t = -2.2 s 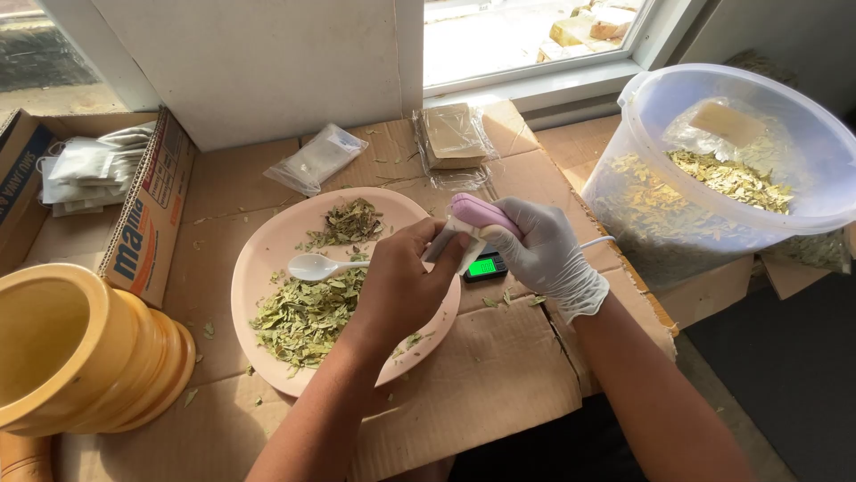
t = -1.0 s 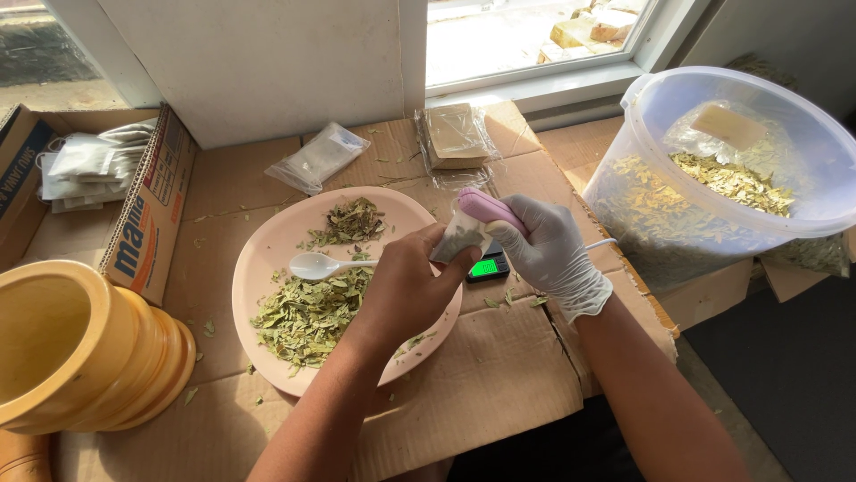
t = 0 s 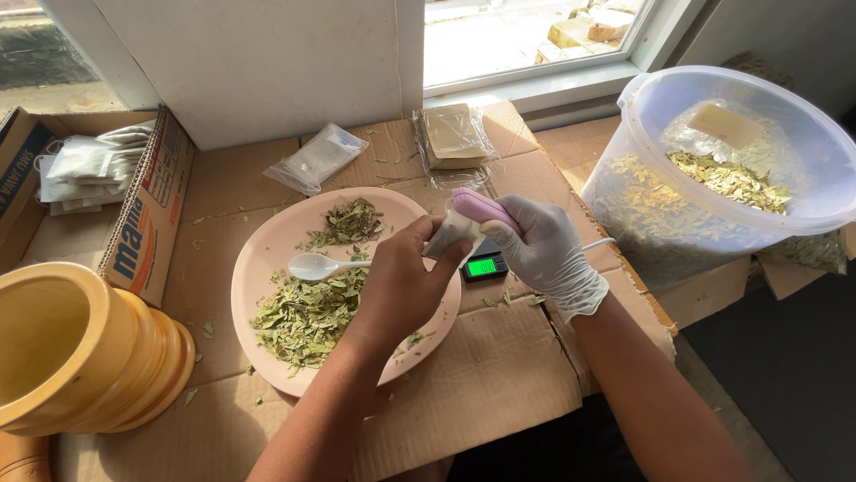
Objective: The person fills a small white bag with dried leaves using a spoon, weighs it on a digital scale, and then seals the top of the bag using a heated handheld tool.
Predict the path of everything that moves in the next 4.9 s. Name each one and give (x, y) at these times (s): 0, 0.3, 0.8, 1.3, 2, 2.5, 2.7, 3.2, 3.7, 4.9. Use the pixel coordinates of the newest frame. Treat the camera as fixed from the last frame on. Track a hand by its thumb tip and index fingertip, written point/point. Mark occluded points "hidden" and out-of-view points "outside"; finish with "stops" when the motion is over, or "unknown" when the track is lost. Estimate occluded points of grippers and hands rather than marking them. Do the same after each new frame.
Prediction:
left hand: (472, 245)/(462, 227) (471, 259)/(463, 231) (463, 247)/(449, 200) (469, 238)/(463, 221) (439, 212)/(434, 206) (467, 240)/(460, 238) (471, 239)/(461, 235) (472, 249)/(461, 237) (475, 245)/(461, 233) (475, 253)/(467, 243)

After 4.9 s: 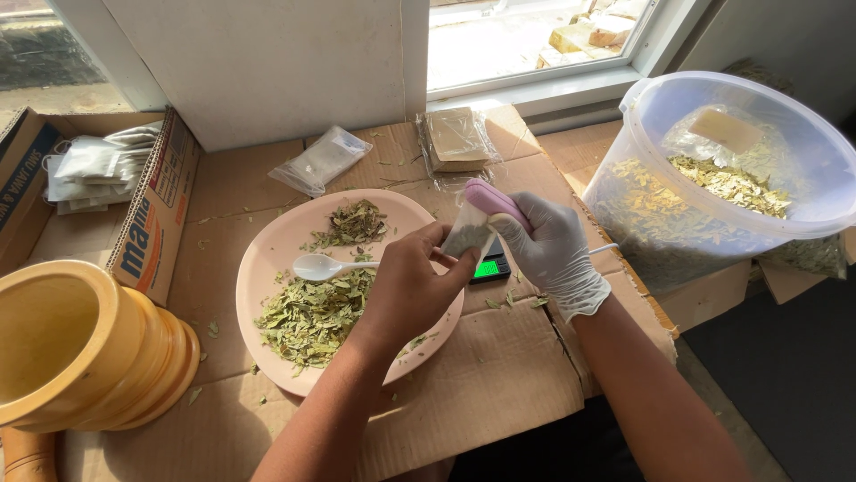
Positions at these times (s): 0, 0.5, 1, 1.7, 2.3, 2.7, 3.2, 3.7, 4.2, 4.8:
left hand: (479, 254)/(471, 245) (459, 219)/(455, 218) (439, 222)/(438, 212) (450, 223)/(449, 221) (470, 243)/(459, 214) (474, 244)/(470, 230) (478, 253)/(472, 233) (465, 234)/(457, 218) (484, 251)/(472, 228) (480, 245)/(466, 222)

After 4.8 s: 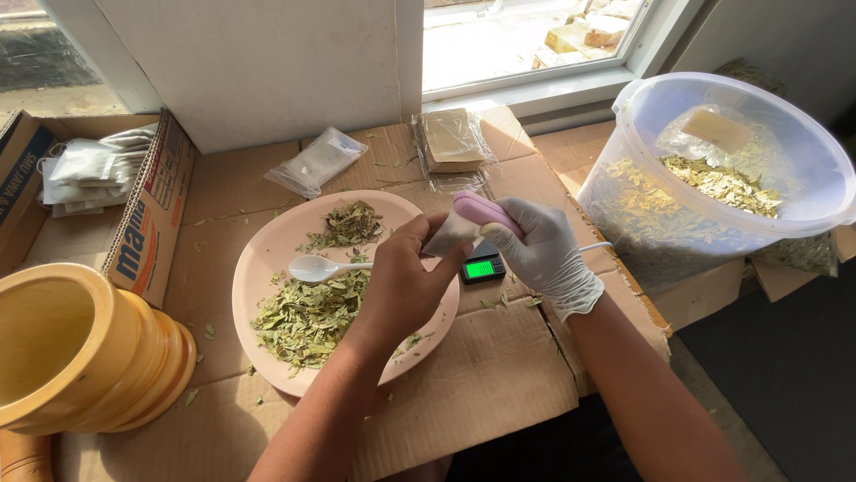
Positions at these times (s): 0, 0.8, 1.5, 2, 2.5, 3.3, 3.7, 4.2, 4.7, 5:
pink handheld heat sealer: (488, 214) (488, 212) (485, 217) (485, 196) (513, 210) (552, 225) stops
white tea bag filled with leaves: (452, 236) (457, 238) (457, 242) (453, 229) (425, 212) (421, 197) (384, 175) (204, 157) outside (16, 140)
left hand: (475, 245)/(461, 222) (474, 250)/(465, 236) (471, 243)/(467, 234) (458, 238)/(453, 230) (424, 221)/(396, 191) (429, 216)/(418, 193) (404, 203)/(387, 174) (224, 213)/(226, 168) outside (14, 172)/(22, 146)
right hand: (484, 224)/(488, 219) (480, 220)/(487, 216) (482, 225)/(484, 219) (485, 204)/(481, 214) (492, 205)/(513, 169) (440, 230)/(437, 200) (404, 225)/(405, 182) (240, 201)/(229, 155) (30, 177)/outside (57, 169)/(33, 151)

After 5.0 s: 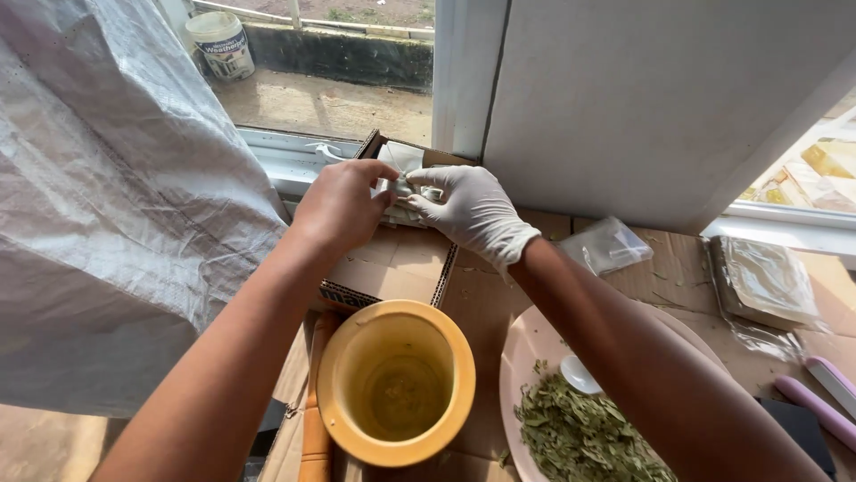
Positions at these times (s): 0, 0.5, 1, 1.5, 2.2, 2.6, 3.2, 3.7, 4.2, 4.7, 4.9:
white tea bag filled with leaves: (400, 170) (397, 173) (404, 166) (408, 173) (414, 183) stops
clear plastic pack of empty tea bags: (605, 249) (605, 249) (605, 249) (605, 248) (605, 247) (580, 242) (626, 268) (641, 280) (636, 273) (628, 286) (628, 288)
left hand: (384, 193)/(395, 173) (394, 201)/(397, 195) (412, 206)/(411, 187) (487, 225)/(520, 188) (589, 287)/(597, 257) (558, 292)/(574, 263) (642, 309)/(646, 277) (660, 324)/(645, 308) (631, 317)/(623, 312) stops
right hand: (410, 198)/(399, 178) (406, 188)/(417, 188) (419, 194)/(423, 189) (534, 206)/(517, 192) (596, 277)/(588, 254) (574, 276)/(578, 259) (671, 291)/(675, 285) (684, 332)/(688, 327) (683, 336)/(686, 333) (687, 338)/(689, 335) (688, 340)/(693, 334)

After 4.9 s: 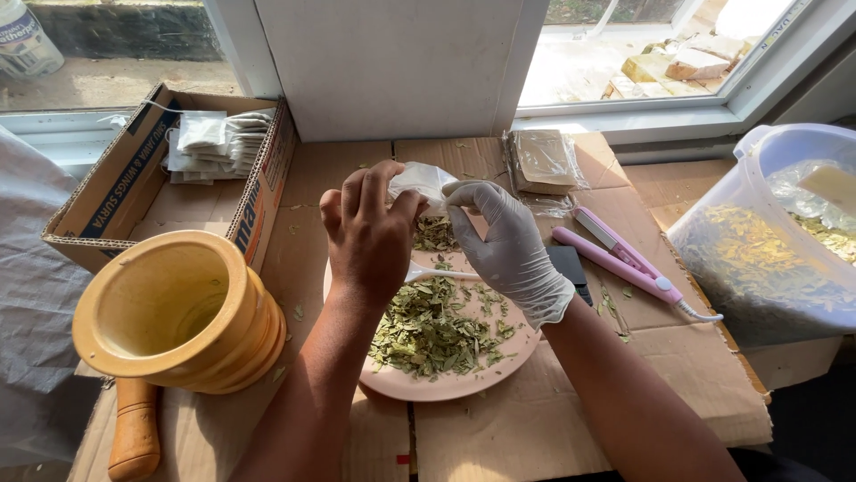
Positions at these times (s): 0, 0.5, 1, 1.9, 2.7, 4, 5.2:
clear plastic pack of empty tea bags: (421, 185) (421, 195) (423, 196) (433, 179) (443, 159) (411, 163) (411, 163)
empty white tea bag: hidden hidden hidden hidden (400, 185) (420, 189) (422, 211)
left hand: (421, 202)/(411, 203) (423, 206)/(414, 210) (430, 207)/(420, 209) (433, 208)/(426, 203) (404, 188)/(379, 178) (416, 197)/(386, 165) (426, 216)/(419, 192)
right hand: (448, 207)/(447, 200) (449, 212)/(448, 206) (452, 211)/(450, 204) (463, 192)/(462, 189) (452, 166)/(456, 166) (472, 208)/(469, 185) (468, 276)/(473, 267)

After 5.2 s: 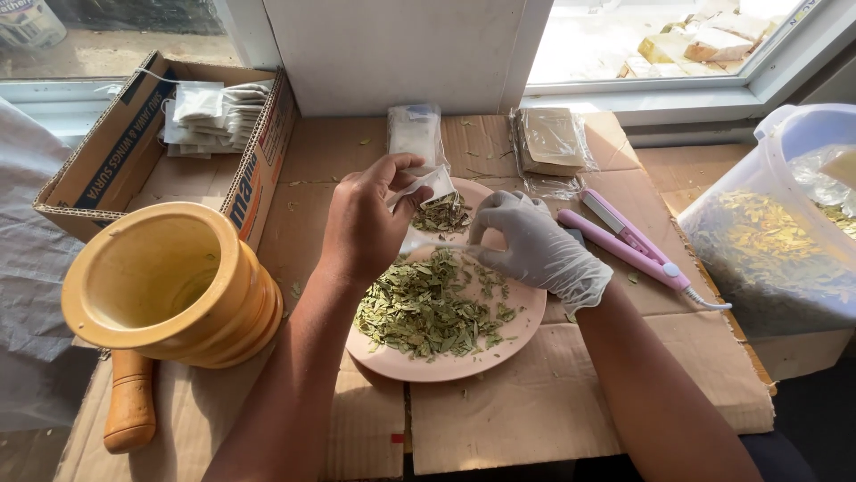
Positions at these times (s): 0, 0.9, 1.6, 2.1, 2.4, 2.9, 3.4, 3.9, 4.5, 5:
empty white tea bag: (423, 187) (385, 193) (403, 216) (421, 226) (402, 217) (375, 198) (373, 194) (391, 205) (399, 235) (414, 260)
white plastic spoon: (441, 245) (464, 175) (434, 213) (451, 211) (460, 202) (477, 224) (423, 269) (518, 263) (508, 227) (471, 231)
left hand: (428, 193)/(420, 167) (392, 194)/(379, 155) (408, 231)/(409, 181) (422, 248)/(428, 193) (406, 237)/(409, 181) (393, 216)/(379, 167) (397, 208)/(373, 163) (407, 226)/(393, 182) (406, 250)/(397, 219) (422, 260)/(415, 225)
right hand: (470, 257)/(475, 248) (524, 175)/(521, 165) (461, 214)/(457, 211) (475, 207)/(469, 205) (495, 196)/(497, 183) (511, 198)/(507, 185) (458, 249)/(451, 240) (550, 216)/(535, 221) (543, 184)/(533, 178) (491, 207)/(485, 203)

